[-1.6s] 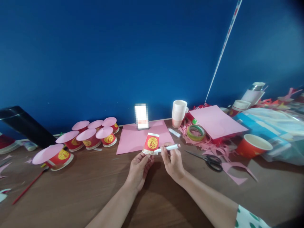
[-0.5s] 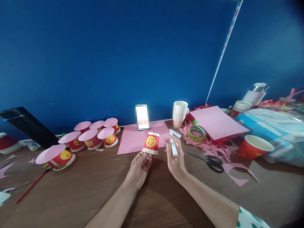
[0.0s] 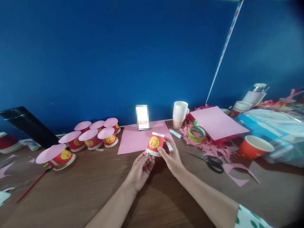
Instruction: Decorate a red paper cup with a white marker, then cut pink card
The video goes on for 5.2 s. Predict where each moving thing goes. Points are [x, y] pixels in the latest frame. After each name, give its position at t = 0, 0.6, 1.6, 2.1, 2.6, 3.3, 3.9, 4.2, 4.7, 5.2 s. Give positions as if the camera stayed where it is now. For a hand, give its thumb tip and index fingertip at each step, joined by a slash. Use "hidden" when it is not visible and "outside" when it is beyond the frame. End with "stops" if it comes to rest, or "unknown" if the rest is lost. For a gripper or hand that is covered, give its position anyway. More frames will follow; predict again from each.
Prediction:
right hand: [160, 147]/[163, 138] [160, 148]/[166, 136] [163, 147]/[165, 137] [165, 148]/[162, 142] [163, 151]/[157, 148] [164, 150]/[159, 150] [163, 151]/[161, 153] stops

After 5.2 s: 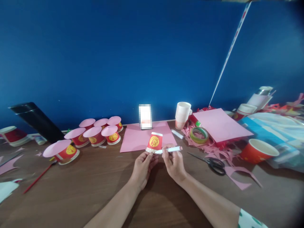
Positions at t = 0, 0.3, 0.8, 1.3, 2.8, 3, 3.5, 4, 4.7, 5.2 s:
white marker: [169, 150] [168, 150] [169, 149] [170, 148] [169, 150] [170, 149] [171, 148] [171, 148] [177, 148] [170, 146]
right hand: [165, 150]/[163, 152] [165, 150]/[162, 152] [165, 149]/[163, 150] [167, 148]/[165, 149] [165, 149]/[163, 151] [165, 149]/[164, 150] [167, 148]/[165, 149] [167, 148]/[165, 149] [172, 145]/[170, 139] [162, 147]/[166, 137]

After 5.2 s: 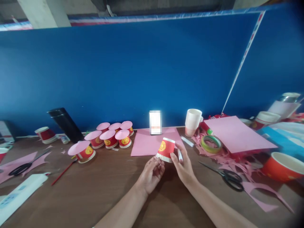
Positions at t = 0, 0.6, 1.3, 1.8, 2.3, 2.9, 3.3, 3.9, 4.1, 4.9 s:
white marker: [180, 153] [182, 154] [180, 154] [183, 155] [180, 160] [179, 157] [181, 157] [180, 157] stops
right hand: [172, 154]/[175, 144] [173, 153]/[179, 143] [172, 155]/[178, 144] [180, 153]/[181, 143] [175, 159]/[171, 159] [175, 157]/[174, 154] [176, 156]/[175, 159] [177, 156]/[175, 160] [176, 157]/[175, 160] [175, 157]/[174, 160]

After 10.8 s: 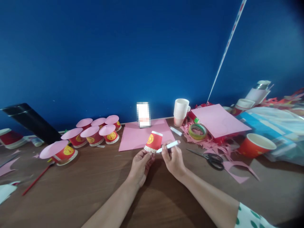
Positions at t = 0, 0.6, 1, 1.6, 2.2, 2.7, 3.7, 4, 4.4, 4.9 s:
left hand: [153, 152]/[152, 150] [152, 153]/[151, 152] [152, 152]/[151, 152] [152, 152]/[150, 150] [146, 152]/[146, 150] [153, 152]/[154, 151] [150, 151]/[150, 151] stops
right hand: [164, 146]/[163, 148] [166, 145]/[164, 147] [166, 144]/[165, 146] [164, 146]/[163, 147] [164, 142]/[162, 136] [164, 142]/[167, 134] [166, 150]/[162, 141] [164, 150]/[160, 143] [164, 149]/[162, 145] [164, 148]/[162, 147]

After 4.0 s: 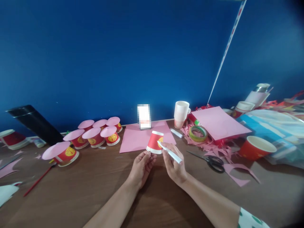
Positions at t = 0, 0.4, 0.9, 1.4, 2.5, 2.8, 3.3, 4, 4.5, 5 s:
right hand: [165, 152]/[161, 145] [165, 151]/[162, 147] [165, 150]/[163, 149] [165, 150]/[162, 152] [164, 150]/[162, 152] [165, 149]/[162, 151] [163, 151]/[160, 155] stops

